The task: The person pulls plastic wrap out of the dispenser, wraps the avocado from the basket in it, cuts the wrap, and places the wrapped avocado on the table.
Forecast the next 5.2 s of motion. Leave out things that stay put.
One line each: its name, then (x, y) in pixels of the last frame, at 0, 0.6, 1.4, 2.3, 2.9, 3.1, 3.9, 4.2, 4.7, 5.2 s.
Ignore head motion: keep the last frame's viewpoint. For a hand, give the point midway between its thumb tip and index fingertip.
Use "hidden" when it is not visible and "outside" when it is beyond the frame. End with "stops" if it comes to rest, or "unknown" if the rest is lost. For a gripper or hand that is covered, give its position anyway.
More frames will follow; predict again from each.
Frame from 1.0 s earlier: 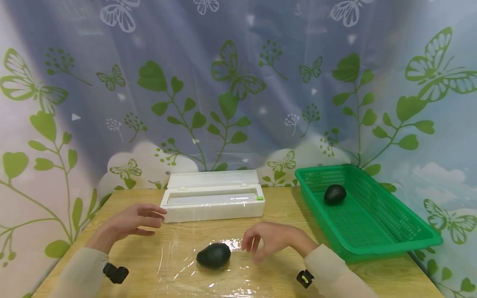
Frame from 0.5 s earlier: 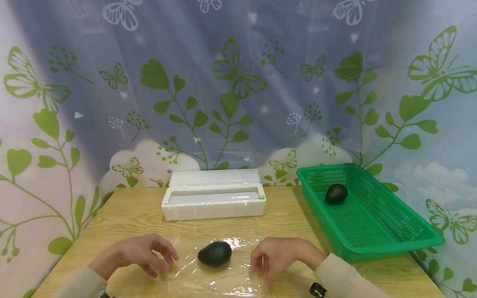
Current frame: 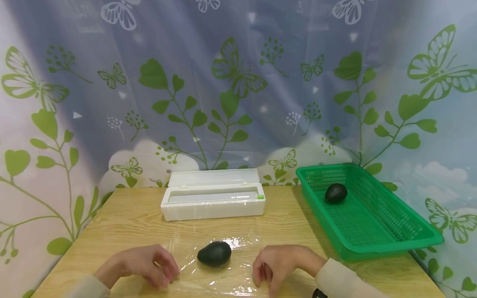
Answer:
dark green avocado: (214, 254) (214, 254) (214, 254) (214, 254) (215, 250) (215, 251) (214, 248) stops
clear plastic wrap sheet: (215, 270) (215, 268) (217, 245) (216, 239) (217, 236) (216, 236) (215, 233) stops
left hand: (175, 271) (172, 281) (171, 261) (176, 239) (177, 239) (178, 238) (178, 236) (179, 236) (181, 239) (183, 244)
right hand: (265, 283) (266, 282) (263, 263) (256, 241) (259, 240) (258, 240) (256, 233) (255, 233) (256, 235) (255, 238)

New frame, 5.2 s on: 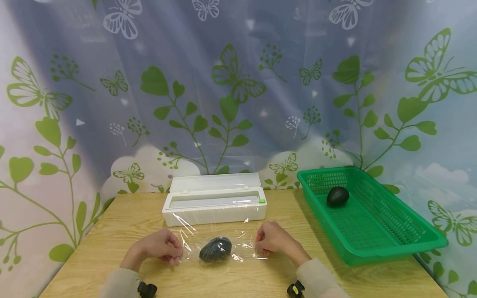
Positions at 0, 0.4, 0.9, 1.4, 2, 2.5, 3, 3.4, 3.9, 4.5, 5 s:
clear plastic wrap sheet: (218, 235) (217, 239) (217, 241) (217, 236) (217, 238) (219, 241) (225, 242) (224, 241) (219, 238) (217, 236) (216, 236)
left hand: (185, 249) (183, 249) (183, 247) (182, 245) (183, 246) (199, 241) (212, 255) (212, 249) (213, 245) stops
right hand: (257, 242) (253, 243) (254, 243) (255, 243) (250, 242) (250, 247) (250, 247) (250, 243) (231, 245) (223, 247) (221, 249)

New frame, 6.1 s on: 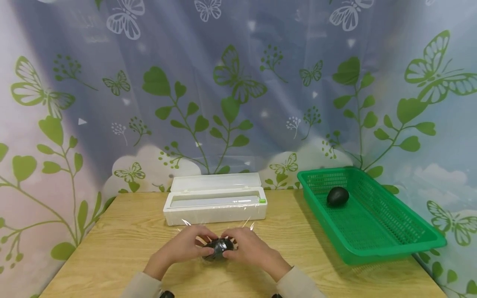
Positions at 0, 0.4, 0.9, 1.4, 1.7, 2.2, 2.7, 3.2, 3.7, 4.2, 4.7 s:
dark green avocado: (218, 249) (217, 248) (217, 247) (219, 245) (218, 244) (217, 242) (218, 238) (218, 237) (217, 235) stops
left hand: (217, 240) (217, 238) (216, 235) (216, 237) (216, 236) (215, 230) (216, 231) (215, 228) stops
right hand: (223, 241) (223, 240) (223, 241) (225, 239) (225, 237) (225, 233) (225, 225) (223, 232) (222, 228) (223, 226) (223, 223)

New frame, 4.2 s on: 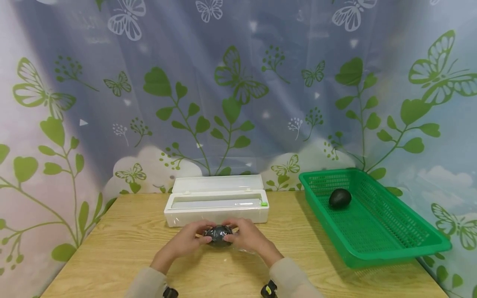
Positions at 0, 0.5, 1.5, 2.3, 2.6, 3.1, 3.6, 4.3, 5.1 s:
clear plastic wrap sheet: (218, 225) (219, 225) (219, 224) (220, 224) (219, 227) (218, 227) (218, 227) (235, 235) (235, 235)
left hand: (216, 227) (216, 228) (217, 226) (219, 226) (219, 227) (218, 228) (217, 227) (211, 221) (205, 217)
right hand: (224, 227) (224, 225) (221, 227) (221, 229) (221, 232) (221, 232) (223, 229) (234, 215) (260, 199)

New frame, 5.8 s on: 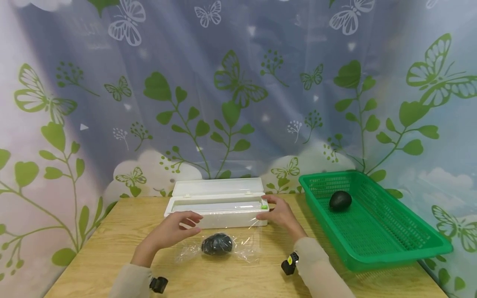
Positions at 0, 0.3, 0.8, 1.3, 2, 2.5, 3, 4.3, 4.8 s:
left hand: (204, 219) (204, 219) (202, 219) (204, 219) (234, 208) (251, 206) (259, 210) (258, 212) (257, 213)

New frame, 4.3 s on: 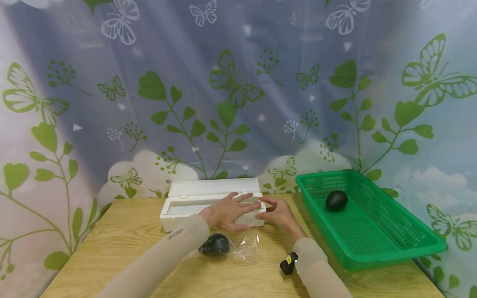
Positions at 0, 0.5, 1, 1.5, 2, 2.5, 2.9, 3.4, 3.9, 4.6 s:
left hand: (255, 212) (253, 213) (249, 213) (238, 213) (223, 212) (215, 212) (208, 212) (196, 213) (195, 213) (190, 213)

